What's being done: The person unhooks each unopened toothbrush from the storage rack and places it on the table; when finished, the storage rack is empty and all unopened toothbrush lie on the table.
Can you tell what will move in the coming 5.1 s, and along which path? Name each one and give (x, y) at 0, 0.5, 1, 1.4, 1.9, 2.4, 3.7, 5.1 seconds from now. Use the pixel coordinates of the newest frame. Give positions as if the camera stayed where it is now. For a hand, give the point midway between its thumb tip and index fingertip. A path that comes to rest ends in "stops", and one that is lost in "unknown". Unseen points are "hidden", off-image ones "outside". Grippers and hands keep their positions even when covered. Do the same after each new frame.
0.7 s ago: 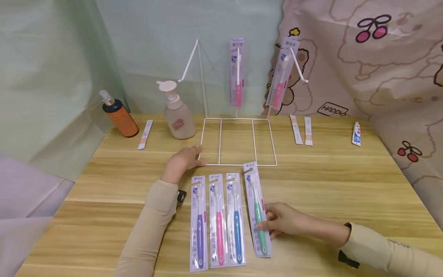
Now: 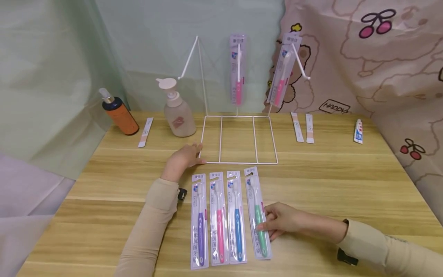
packaged pink toothbrush: (238, 70) (238, 70) (238, 70) (238, 70) (238, 70) (238, 70) (234, 69) (233, 85)
right hand: (250, 227) (254, 233) (255, 234) (255, 219) (255, 165) (249, 116) (228, 88) (228, 108)

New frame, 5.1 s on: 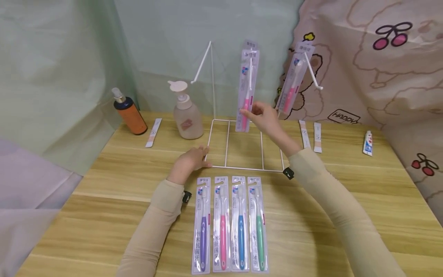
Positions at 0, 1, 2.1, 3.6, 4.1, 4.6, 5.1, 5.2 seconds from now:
packaged pink toothbrush: (247, 91) (246, 117) (251, 144) (283, 224) (278, 226) (276, 225) stops
right hand: (238, 112) (233, 140) (243, 167) (276, 228) (274, 230) (273, 229) (275, 212) (274, 202)

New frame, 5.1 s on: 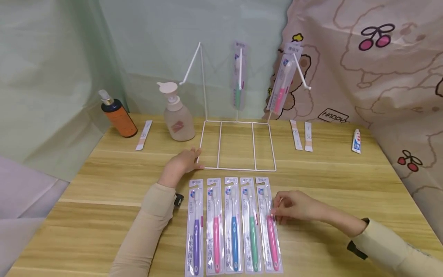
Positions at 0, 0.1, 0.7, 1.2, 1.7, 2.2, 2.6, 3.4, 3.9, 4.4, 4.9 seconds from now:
packaged green toothbrush: (239, 76) (239, 76) (239, 76) (239, 76) (238, 74) (236, 75) (236, 79) (238, 91) (241, 99) (238, 110) (240, 125)
right hand: (267, 213) (267, 202) (260, 135) (242, 109) (230, 93) (227, 96) (227, 99) (231, 112) (234, 121) (232, 133) (238, 151)

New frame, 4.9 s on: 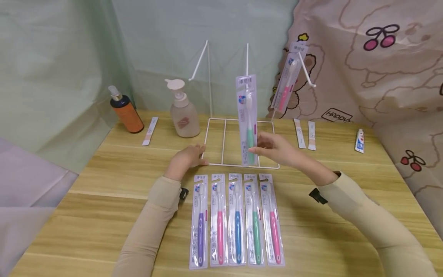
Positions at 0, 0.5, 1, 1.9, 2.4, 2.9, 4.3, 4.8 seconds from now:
packaged green toothbrush: (248, 121) (246, 125) (252, 134) (297, 188) (295, 213) (294, 217) (289, 223) (289, 223)
right hand: (243, 147) (242, 156) (248, 165) (290, 207) (290, 228) (290, 232) (286, 171) (286, 124)

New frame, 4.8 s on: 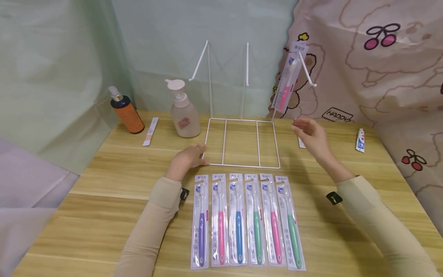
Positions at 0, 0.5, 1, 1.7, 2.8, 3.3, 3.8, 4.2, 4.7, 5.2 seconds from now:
packaged pink toothbrush: (289, 78) (289, 78) (290, 80) (290, 86) (296, 104) (299, 116) (304, 122) (313, 124) (322, 162) (322, 198)
right hand: (286, 124) (284, 99) (277, 90) (278, 99) (281, 119) (284, 131) (289, 141) (298, 145) (315, 177) (318, 203)

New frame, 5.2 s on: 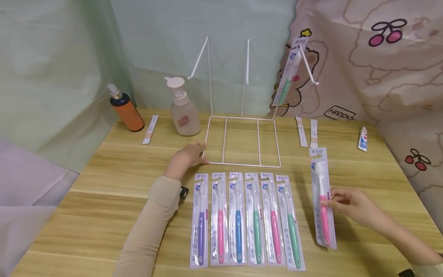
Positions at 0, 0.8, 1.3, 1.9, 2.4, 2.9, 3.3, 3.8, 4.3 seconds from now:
packaged pink toothbrush: (323, 199) (313, 221) stops
right hand: (318, 203) (307, 220) (307, 220) (308, 218) (310, 215) (305, 164) (293, 132) (283, 102) unknown

